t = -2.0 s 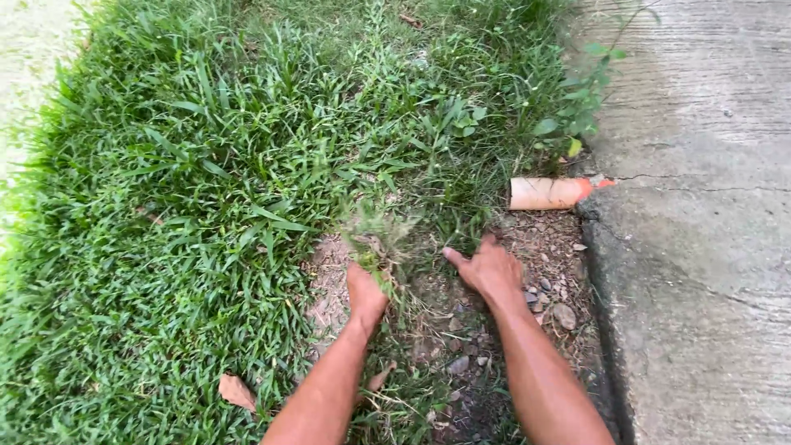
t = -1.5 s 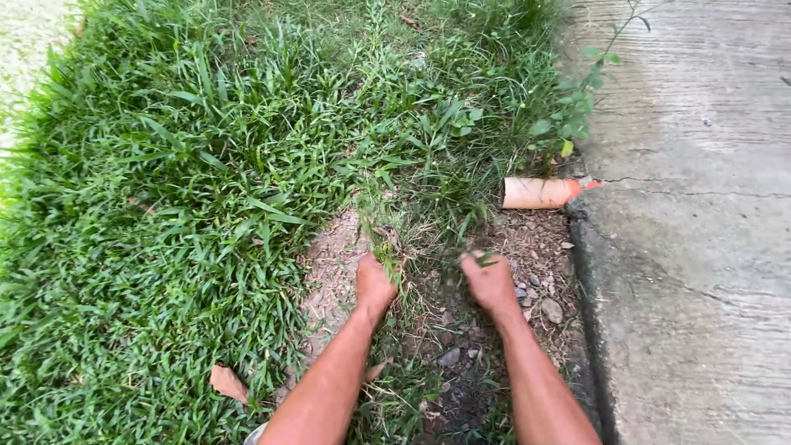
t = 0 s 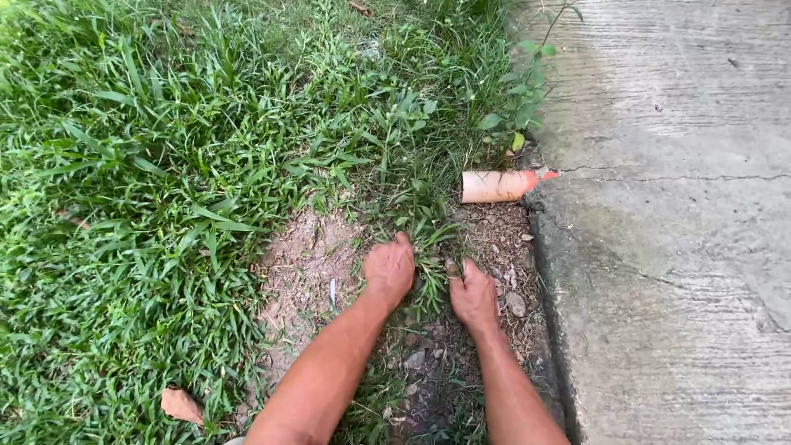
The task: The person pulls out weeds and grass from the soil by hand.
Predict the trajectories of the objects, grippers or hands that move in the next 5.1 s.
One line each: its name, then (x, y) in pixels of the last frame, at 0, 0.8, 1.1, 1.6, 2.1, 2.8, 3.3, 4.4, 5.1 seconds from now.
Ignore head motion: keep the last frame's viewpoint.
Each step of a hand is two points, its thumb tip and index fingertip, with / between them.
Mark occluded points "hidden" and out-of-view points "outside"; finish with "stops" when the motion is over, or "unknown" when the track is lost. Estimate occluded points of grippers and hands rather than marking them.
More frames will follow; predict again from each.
large bunch of weeds and grass: (428, 257) (406, 284) (325, 250) (365, 261) (371, 263) (412, 241) (428, 234) (377, 220) (383, 231)
left hand: (400, 249)/(394, 243) (404, 304)/(402, 295) (342, 265)/(331, 258) (346, 281)/(343, 258) (348, 286)/(347, 274) (389, 259)/(385, 241) (407, 247)/(402, 244) (386, 231)/(381, 227) (371, 248)/(379, 236)
right hand: (448, 264)/(459, 271) (453, 267)/(458, 270) (433, 273)/(435, 258) (394, 297)/(396, 298) (428, 278)/(430, 290) (464, 292)/(466, 269) (455, 293)/(461, 269) (446, 266)/(463, 260) (429, 238)/(437, 207)

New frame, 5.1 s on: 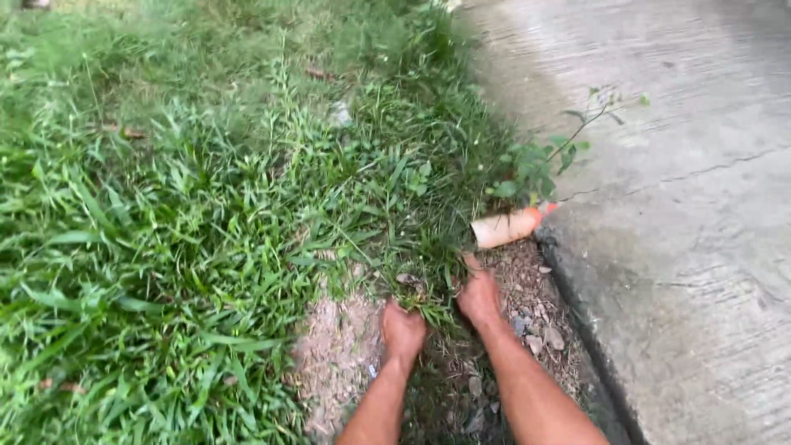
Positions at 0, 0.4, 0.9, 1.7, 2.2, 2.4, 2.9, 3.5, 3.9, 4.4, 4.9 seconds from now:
large bunch of weeds and grass: (418, 294) (397, 304) (384, 303) (396, 320) (433, 305) (453, 291) (448, 258) (415, 295) (362, 322) (354, 332) (348, 332)
small tuft of grass: (460, 262) (472, 256) (468, 299) (456, 257) (512, 275) (521, 279) (514, 278) (509, 276) (441, 276) (429, 262) (427, 274)
left hand: (411, 316)/(415, 300) (405, 320)/(404, 311) (387, 329)/(383, 321) (402, 329)/(399, 313) (426, 325)/(417, 317) (445, 308)/(430, 295) (434, 282)/(432, 272) (415, 315)/(409, 313) (376, 330)/(363, 330) (368, 338)/(357, 331) (360, 340)/(350, 337)
right hand: (463, 287)/(463, 253) (463, 256)/(463, 271) (468, 331)/(471, 330) (452, 270)/(465, 248) (490, 281)/(483, 292) (505, 276)/(509, 298) (497, 276)/(503, 295) (500, 275)/(509, 291) (428, 293)/(448, 273) (422, 278)/(430, 277) (405, 304)/(426, 293)

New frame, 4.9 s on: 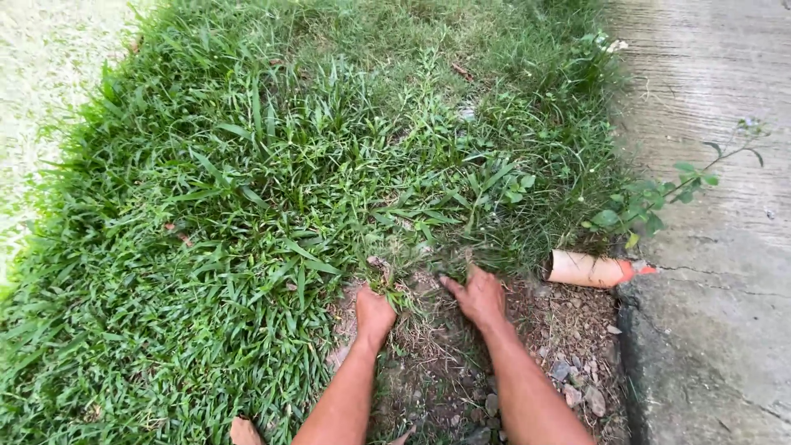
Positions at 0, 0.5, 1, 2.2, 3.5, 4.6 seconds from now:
large bunch of weeds and grass: (388, 279) (425, 260) (446, 266) (466, 295) (391, 255) (395, 240)
small tuft of grass: (475, 265) (493, 280) (490, 289) (499, 295) (452, 296) (456, 296)
left hand: (395, 290)/(388, 286) (409, 276)/(409, 248) (427, 286)/(425, 278) (445, 313)/(442, 302) (374, 270)/(366, 264) (375, 253)/(365, 235)
right hand: (445, 281)/(467, 282) (465, 279)/(463, 295) (474, 291)/(474, 303) (481, 292)/(473, 301) (435, 292)/(449, 306) (446, 301)/(439, 287)

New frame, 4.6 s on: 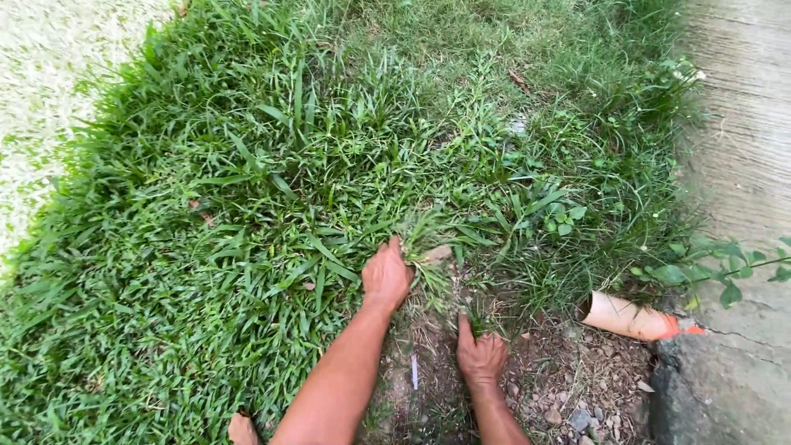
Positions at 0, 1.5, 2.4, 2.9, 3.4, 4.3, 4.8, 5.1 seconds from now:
large bunch of weeds and grass: (426, 260) (423, 271) (502, 352) (455, 282) (474, 310) (447, 260) (476, 292) (487, 283)
small tuft of grass: (481, 325) (478, 320) (486, 319) (491, 319) (492, 328) (480, 325) (503, 331) (503, 336)
left hand: (403, 270)/(395, 248) (398, 280)/(397, 275) (468, 367)/(471, 347) (430, 297)/(429, 273) (449, 328)/(449, 312) (425, 271)/(428, 259) (451, 305)/(448, 288) (456, 286)/(461, 277)
right hand: (469, 329)/(464, 312) (463, 313)/(476, 334) (469, 335)/(475, 313) (490, 325)/(482, 329) (472, 330)/(475, 329) (466, 315)/(471, 311) (482, 337)/(484, 325) (486, 330)/(489, 328)

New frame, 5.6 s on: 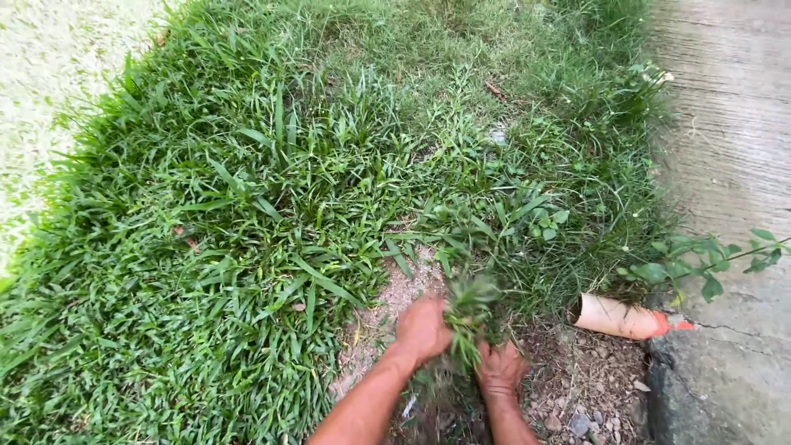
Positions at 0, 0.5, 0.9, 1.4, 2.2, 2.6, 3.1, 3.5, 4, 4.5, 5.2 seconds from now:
large bunch of weeds and grass: (467, 314) (439, 243) (433, 264) (497, 333) (477, 299) (550, 317) (547, 414) (491, 434) stops
small tuft of grass: (498, 335) (498, 333) (499, 329) (516, 339) (496, 328) hidden hidden hidden hidden hidden hidden
left hand: (446, 332)/(446, 324) (415, 257)/(410, 233) (412, 284)/(404, 284) (471, 352)/(463, 337) (462, 317)/(456, 299) (543, 355)/(540, 317) (505, 405)/(515, 405) (462, 367)/(485, 361) (501, 334)/(485, 316) (521, 387)/(507, 382) (490, 323)/(485, 308)
right hand: (480, 332)/(489, 332) (479, 326)/(497, 341) (482, 320)/(500, 313) (503, 344)/(510, 339) (480, 325)/(495, 324) (544, 364)/(535, 342) (594, 362)/(585, 340) (503, 418)/(490, 396) outside/(521, 434) (547, 321)/(559, 302) (498, 345)/(498, 367)

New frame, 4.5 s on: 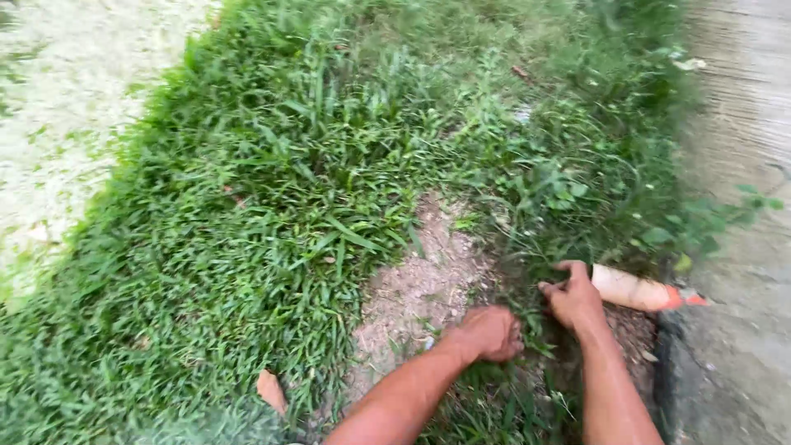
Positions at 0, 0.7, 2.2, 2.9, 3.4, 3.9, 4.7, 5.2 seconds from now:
small handful of leafy weeds: hidden hidden (514, 258) (529, 257) (481, 244) (502, 251) (546, 261) (486, 255)
left hand: (513, 347)/(502, 344) (487, 288)/(484, 276) (517, 266)/(502, 240) (525, 253)/(521, 256) (489, 248)/(479, 245) (502, 249)/(496, 252) (527, 265)/(533, 247) (486, 256)/(476, 259)
right hand: (542, 290)/(555, 275) (497, 314)/(495, 335) (547, 299)/(541, 317) (551, 295)/(543, 312) (552, 295)/(545, 317) (545, 295)/(542, 315) (549, 296)/(546, 316) (554, 300)/(546, 322)

